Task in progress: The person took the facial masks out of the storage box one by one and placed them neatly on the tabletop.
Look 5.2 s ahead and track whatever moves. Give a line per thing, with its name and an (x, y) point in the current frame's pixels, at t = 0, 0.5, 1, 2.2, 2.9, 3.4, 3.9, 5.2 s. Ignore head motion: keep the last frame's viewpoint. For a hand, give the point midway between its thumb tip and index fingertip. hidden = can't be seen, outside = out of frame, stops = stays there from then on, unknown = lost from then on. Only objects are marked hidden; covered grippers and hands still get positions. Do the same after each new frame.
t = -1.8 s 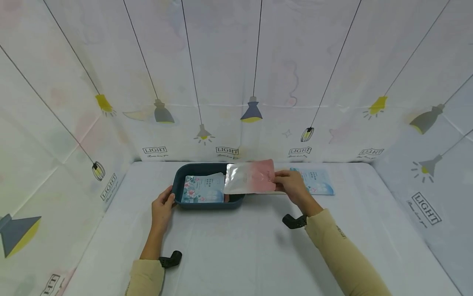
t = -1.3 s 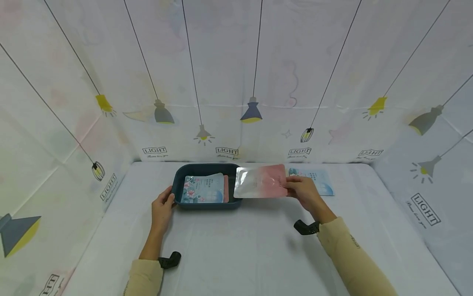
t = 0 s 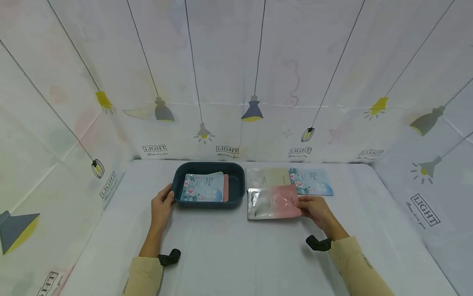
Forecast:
right hand: (300, 200) (298, 205) (300, 209) (284, 180) (264, 170) (251, 167) (235, 173) (225, 188)

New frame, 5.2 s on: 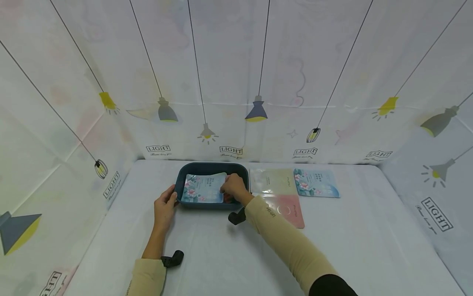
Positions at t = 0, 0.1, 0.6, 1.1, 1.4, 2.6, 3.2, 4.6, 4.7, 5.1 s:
blue floral mask packet: (203, 188) (203, 188) (202, 187) (203, 184) (205, 184) (219, 177) (229, 175) (262, 178) (264, 178) (268, 179)
right hand: (229, 189) (228, 188) (226, 185) (227, 182) (228, 181) (242, 174) (253, 172) (289, 177) (291, 178) (295, 179)

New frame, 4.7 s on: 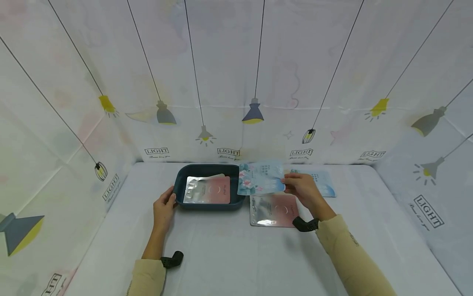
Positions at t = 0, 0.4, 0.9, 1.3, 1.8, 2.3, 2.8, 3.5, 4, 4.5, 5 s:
blue floral mask packet: (262, 178) (264, 179) (273, 180) (283, 184) (296, 190) (308, 196) (316, 204) (321, 208) stops
right hand: (287, 178) (292, 178) (301, 180) (312, 183) (323, 189) (334, 196) (342, 203) (348, 209) (349, 210) (327, 192) (298, 175)

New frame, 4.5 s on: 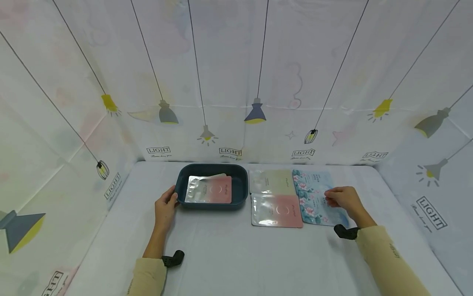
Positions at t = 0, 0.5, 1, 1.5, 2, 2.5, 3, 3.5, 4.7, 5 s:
pink and silver mask packet: (209, 189) (209, 189) (209, 189) (209, 189) (209, 189) (207, 189) (206, 188) (204, 186) (217, 181) (222, 180)
right hand: (329, 193) (300, 176) (276, 169) (253, 166) (235, 176) (232, 190) (234, 183) (230, 185) (242, 175) (248, 175)

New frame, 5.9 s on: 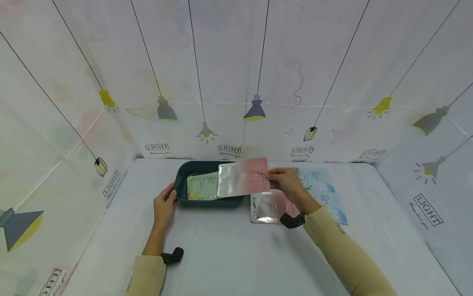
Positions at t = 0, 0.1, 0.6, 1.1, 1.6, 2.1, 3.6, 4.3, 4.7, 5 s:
pink and silver mask packet: (244, 178) (248, 178) (263, 185) (275, 202) (277, 221) (278, 234) (272, 239) stops
right hand: (271, 174) (275, 175) (292, 182) (304, 196) (305, 214) (305, 227) (311, 241) (298, 207) (286, 190) (278, 180)

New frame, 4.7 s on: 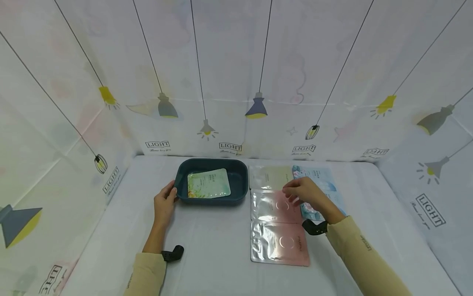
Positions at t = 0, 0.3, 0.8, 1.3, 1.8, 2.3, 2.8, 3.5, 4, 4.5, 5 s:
green floral mask packet: (208, 183) (208, 183) (208, 183) (208, 183) (208, 183) (208, 184) (205, 185) (204, 184) (204, 182) (210, 179) (216, 177)
right hand: (287, 189) (280, 179) (265, 168) (246, 166) (235, 172) (232, 180) (230, 180) (228, 181) (227, 178) (232, 174) (239, 171)

